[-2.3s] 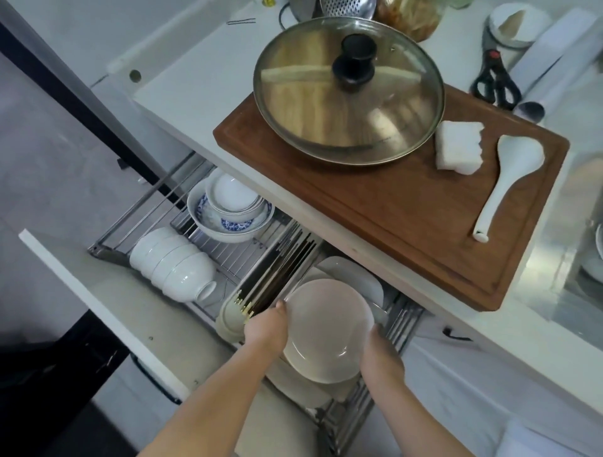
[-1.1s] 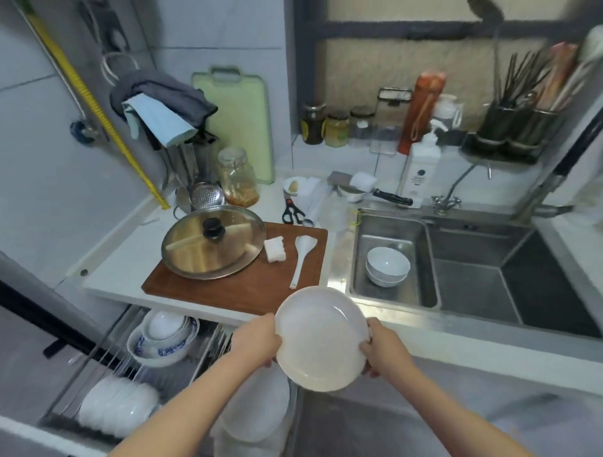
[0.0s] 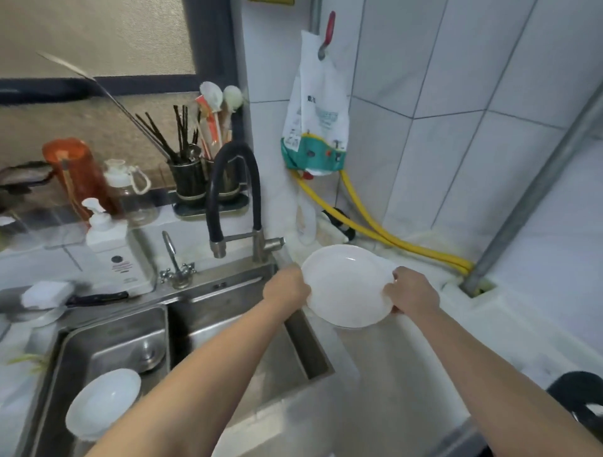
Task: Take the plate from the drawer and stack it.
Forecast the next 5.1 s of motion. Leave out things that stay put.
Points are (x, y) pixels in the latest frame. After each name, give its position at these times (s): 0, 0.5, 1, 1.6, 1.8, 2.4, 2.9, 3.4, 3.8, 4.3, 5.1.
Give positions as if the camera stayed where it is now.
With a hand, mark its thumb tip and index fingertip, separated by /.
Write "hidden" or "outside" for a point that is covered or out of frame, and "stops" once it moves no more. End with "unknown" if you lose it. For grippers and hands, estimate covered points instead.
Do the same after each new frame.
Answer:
round white plate: (348, 285) (384, 275) (379, 278) (376, 281) stops
left hand: (300, 284)/(299, 280) (345, 273)/(346, 270) (342, 274)/(346, 272) (343, 274)/(335, 274) (342, 281)/(329, 285) (255, 344)/(235, 345) outside outside outside outside outside
right hand: (395, 288)/(391, 285) (424, 277)/(419, 271) (417, 282)/(413, 275) (414, 283)/(413, 283) (410, 284)/(413, 285) (302, 325)/(310, 320) outside outside outside outside outside

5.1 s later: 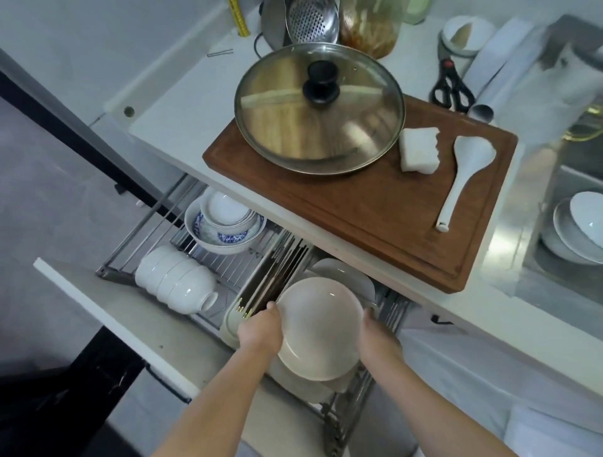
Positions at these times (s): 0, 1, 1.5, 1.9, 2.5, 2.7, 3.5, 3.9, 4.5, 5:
round white plate: (320, 328) (418, 256) outside outside outside outside outside outside outside outside
left hand: (262, 322)/(265, 301) (307, 231)/(312, 233) outside outside outside outside outside outside outside outside
right hand: (368, 333)/(373, 301) (514, 258)/(506, 242) outside unknown

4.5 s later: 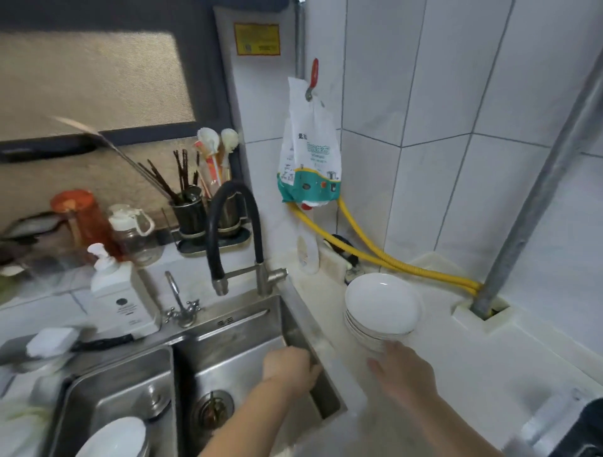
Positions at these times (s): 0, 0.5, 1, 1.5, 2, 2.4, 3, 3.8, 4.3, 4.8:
round white plate: outside outside outside outside outside outside outside outside (179, 424) (351, 313)
left hand: (318, 362)/(302, 364) outside outside outside outside outside outside outside (89, 451)/(117, 413) (297, 312)/(302, 304)
right hand: (369, 353)/(381, 345) outside outside outside outside outside outside outside (245, 392)/(245, 383) (402, 303)/(395, 301)

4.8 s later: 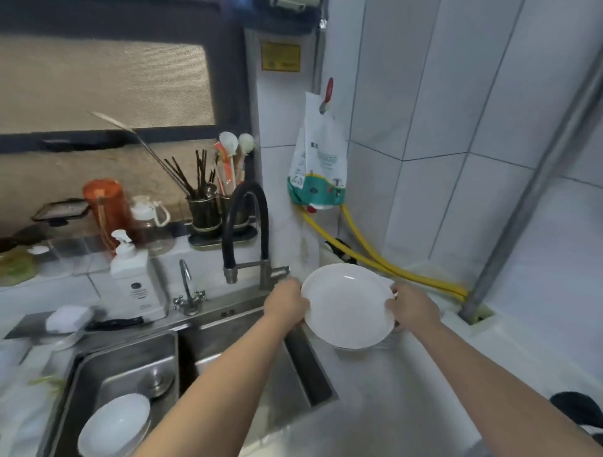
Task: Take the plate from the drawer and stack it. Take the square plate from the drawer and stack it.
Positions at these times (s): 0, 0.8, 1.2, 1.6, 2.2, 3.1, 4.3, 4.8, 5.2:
round white plate: (348, 305) (381, 300) stops
left hand: (299, 301)/(303, 295) (346, 290)/(351, 285) (345, 290)/(351, 284) (344, 289)/(343, 288) (325, 310)/(316, 319) outside outside outside outside
right hand: (394, 299)/(388, 298) (419, 300)/(413, 299) (417, 299)/(412, 298) (414, 300)/(413, 297) (374, 301)/(383, 300) outside outside outside outside

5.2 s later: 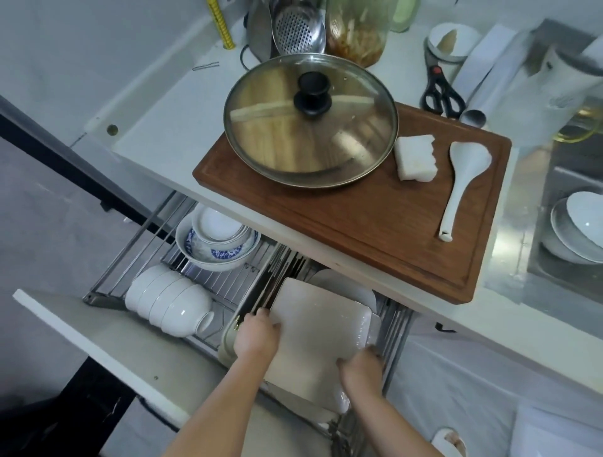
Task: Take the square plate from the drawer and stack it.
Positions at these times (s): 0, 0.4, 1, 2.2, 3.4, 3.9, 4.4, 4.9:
square white plate: (316, 343) (276, 344) (302, 256) outside outside outside outside outside
left hand: (275, 320)/(264, 310) (212, 309)/(210, 303) (175, 211)/(186, 204) outside outside outside outside outside
right hand: (341, 362)/(366, 353) (339, 350)/(328, 339) (410, 255)/(401, 242) outside outside outside outside outside

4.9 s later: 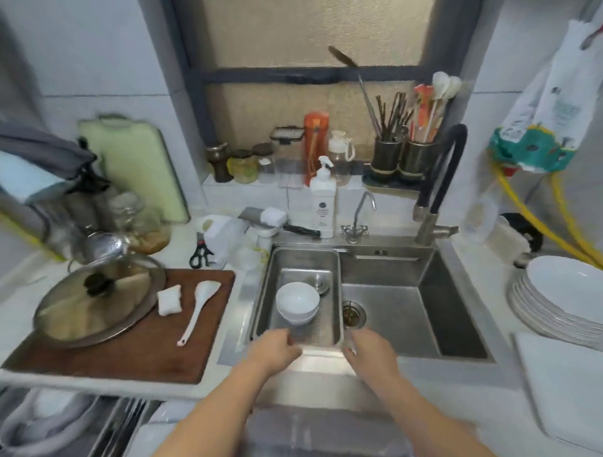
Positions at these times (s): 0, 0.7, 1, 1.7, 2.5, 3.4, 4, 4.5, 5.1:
square white plate: (151, 441) (151, 441) (151, 441) outside outside (110, 362) (317, 316) (489, 334) outside
left hand: (300, 345)/(291, 344) outside outside outside/(120, 455) outside (55, 346)/(55, 351) (278, 293)/(281, 293) (443, 305)/(448, 306) (549, 356)/(553, 358)
right hand: (344, 342)/(347, 337) outside/(137, 448) outside/(161, 455) outside/(210, 454) outside (157, 356)/(169, 340) (356, 326)/(364, 314) (540, 360)/(544, 356) outside

